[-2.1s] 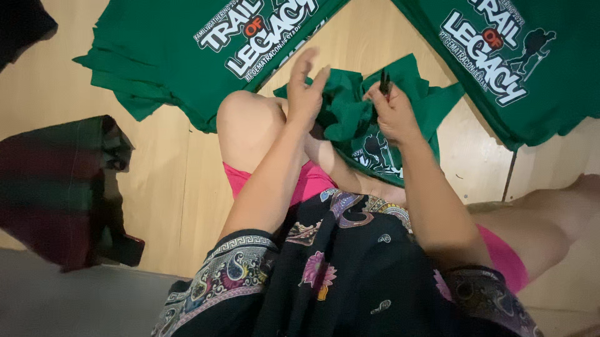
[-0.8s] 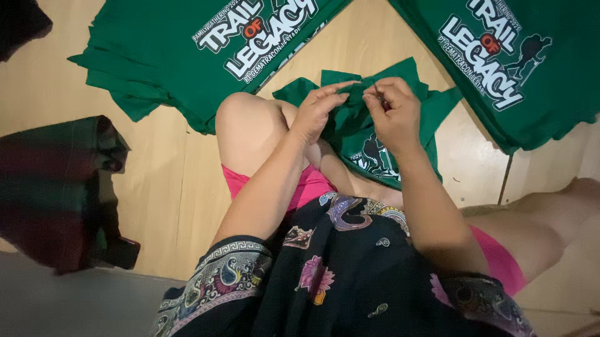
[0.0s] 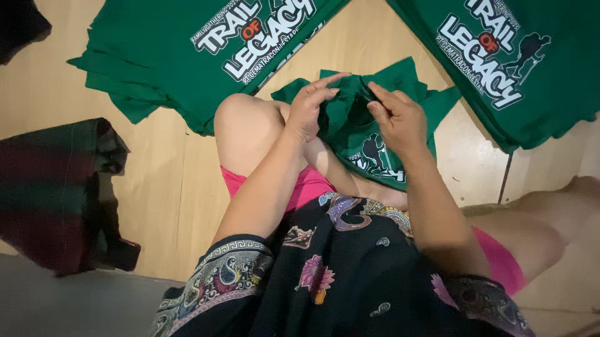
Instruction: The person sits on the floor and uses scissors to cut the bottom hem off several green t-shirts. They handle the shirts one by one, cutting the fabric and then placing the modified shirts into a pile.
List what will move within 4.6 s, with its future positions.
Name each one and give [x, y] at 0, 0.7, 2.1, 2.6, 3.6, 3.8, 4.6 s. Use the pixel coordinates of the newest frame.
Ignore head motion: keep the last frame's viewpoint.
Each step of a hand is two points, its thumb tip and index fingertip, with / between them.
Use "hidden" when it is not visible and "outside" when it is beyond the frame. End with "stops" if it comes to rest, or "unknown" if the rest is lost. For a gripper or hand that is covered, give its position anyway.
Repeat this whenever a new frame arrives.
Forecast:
red-handled thread snips: [375, 97] [376, 101] [405, 87] [411, 81] [380, 98] [390, 84] [385, 85]
left hand: [338, 90]/[345, 72] [340, 93]/[348, 77] [343, 93]/[346, 92] [351, 93]/[351, 96] [343, 98]/[338, 105] [346, 100]/[344, 105] [370, 91]/[361, 98]
right hand: [372, 103]/[371, 87] [368, 103]/[370, 94] [388, 76]/[397, 92] [389, 67]/[399, 85] [361, 94]/[366, 97] [377, 83]/[377, 91] [375, 84]/[379, 88]

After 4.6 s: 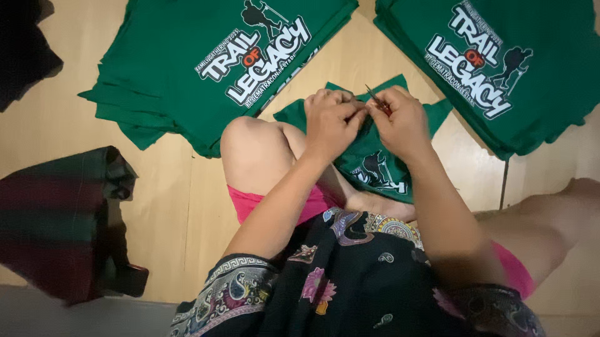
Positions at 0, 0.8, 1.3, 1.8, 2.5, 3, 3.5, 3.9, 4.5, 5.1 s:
green printed t-shirt: [368, 140] [380, 144] [387, 147] [391, 140] [390, 140] [375, 140] stops
red-handled thread snips: [380, 103] [400, 127] [401, 132] [408, 118] [428, 95] [386, 114] [404, 115] [397, 140] [461, 126] [415, 107]
left hand: [367, 110]/[358, 116] [367, 110]/[366, 109] [380, 116]/[379, 116] [373, 165]/[373, 163] [366, 176]/[366, 176] [367, 110]/[359, 113] [355, 158]/[351, 143] [365, 166]/[357, 150] [345, 160]/[349, 151] [355, 120]/[352, 120]
right hand: [371, 103]/[375, 106] [395, 130]/[391, 130] [401, 135]/[396, 138] [386, 131]/[391, 123] [397, 110]/[411, 105] [367, 123]/[375, 111] [383, 120]/[385, 113] [373, 152]/[381, 146] [438, 119]/[449, 121] [399, 105]/[400, 107]

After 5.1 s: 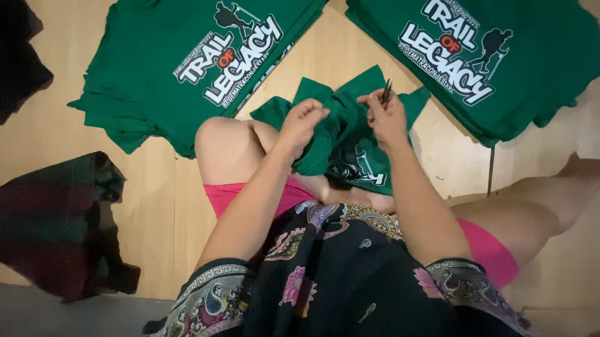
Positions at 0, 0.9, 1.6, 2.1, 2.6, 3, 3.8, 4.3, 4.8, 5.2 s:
green printed t-shirt: [347, 129] [351, 128] [348, 134] [354, 132] [347, 136] [352, 138] [353, 136] [354, 136] [358, 134] [352, 129]
red-handled thread snips: [386, 95] [403, 95] [370, 124] [395, 101] [364, 122] [380, 113] [377, 124] [379, 126] [402, 115] [381, 120]
left hand: [326, 112]/[323, 112] [323, 98]/[320, 102] [338, 104]/[334, 81] [337, 107]/[345, 99] [343, 106]/[350, 99] [350, 130]/[351, 122] [350, 119]/[349, 115] [352, 121]/[352, 117] [351, 122]/[353, 112] [331, 116]/[344, 100]
right hand: [371, 95]/[372, 96] [390, 96]/[386, 106] [348, 117]/[348, 110] [378, 95]/[376, 103] [351, 114]/[356, 118] [368, 104]/[366, 113] [367, 127]/[365, 111] [361, 125]/[363, 120] [385, 108]/[383, 101] [362, 126]/[373, 111]

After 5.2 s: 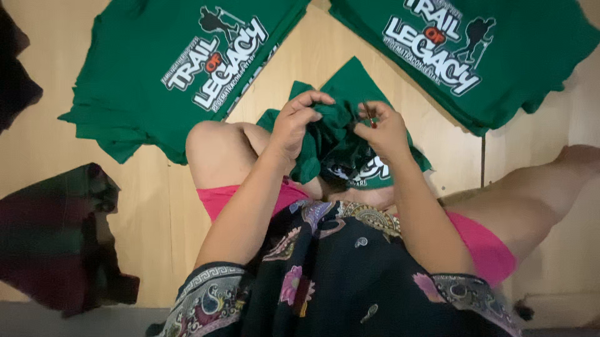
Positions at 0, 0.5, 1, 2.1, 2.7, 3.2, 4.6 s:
green printed t-shirt: [341, 126] [344, 115] [351, 110] [359, 112] [355, 104] [347, 106] [342, 109]
red-handled thread snips: [370, 116] [403, 103] [408, 113] [408, 126] [408, 129] [401, 130] [399, 128]
left hand: [319, 114]/[331, 98] [299, 105]/[301, 79] [298, 97]/[299, 106] [374, 106]/[340, 122] [310, 108]/[307, 102] [309, 107]/[279, 82] [274, 91]/[299, 98]
right hand: [352, 123]/[361, 108] [391, 115]/[388, 106] [401, 102]/[405, 95] [403, 114]/[408, 106] [414, 117]/[409, 107] [403, 122]/[397, 119] [388, 126]/[397, 123]

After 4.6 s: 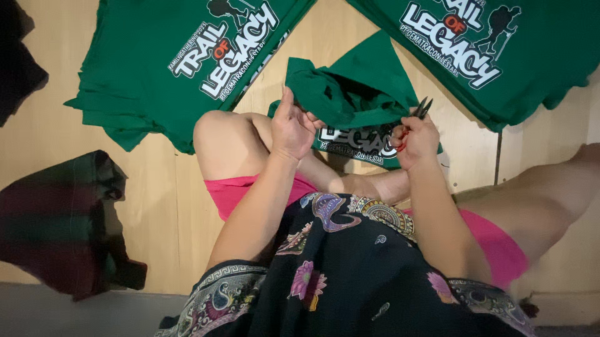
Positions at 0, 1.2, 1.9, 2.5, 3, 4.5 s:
green printed t-shirt: [354, 101] [357, 103] [359, 102] [355, 102] [355, 104] [371, 107]
red-handled thread snips: [412, 122] [388, 142] [359, 159] [402, 118] [424, 115] [455, 111]
left hand: [285, 81]/[311, 89] [318, 104]/[310, 100] [336, 108]/[335, 102] [332, 113]/[332, 103] [349, 127]/[340, 108] [352, 167]/[352, 152]
right hand: [401, 120]/[411, 117] [388, 122]/[389, 127] [351, 151]/[353, 152] [387, 110]/[386, 113] [408, 113]/[414, 97] [448, 104]/[454, 89]

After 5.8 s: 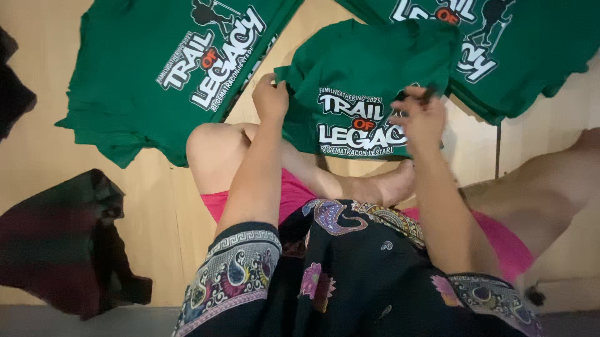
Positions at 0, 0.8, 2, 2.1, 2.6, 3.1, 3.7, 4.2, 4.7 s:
green printed t-shirt: [367, 92] [371, 86] [367, 85] [368, 85] [365, 81] [364, 78] [365, 75] [372, 78] [372, 74]
red-handled thread snips: [422, 99] [383, 111] [384, 86] [384, 88] [375, 107] [393, 68] [405, 48] [373, 80] [359, 84]
left hand: [283, 82]/[274, 75] [302, 74]/[290, 66] [363, 92]/[360, 86] [363, 92]/[357, 85] [342, 70]/[342, 68] [318, 48]/[299, 20] [350, 105]/[341, 100] [306, 45]/[311, 47] [324, 59]/[324, 47]
right hand: [405, 100]/[407, 91] [369, 111]/[364, 107] [367, 74]/[372, 80] [369, 75]/[373, 81] [394, 64]/[384, 67] [384, 54]/[389, 52] [393, 42]/[390, 45] [356, 80]/[364, 71] [345, 77]/[351, 72]

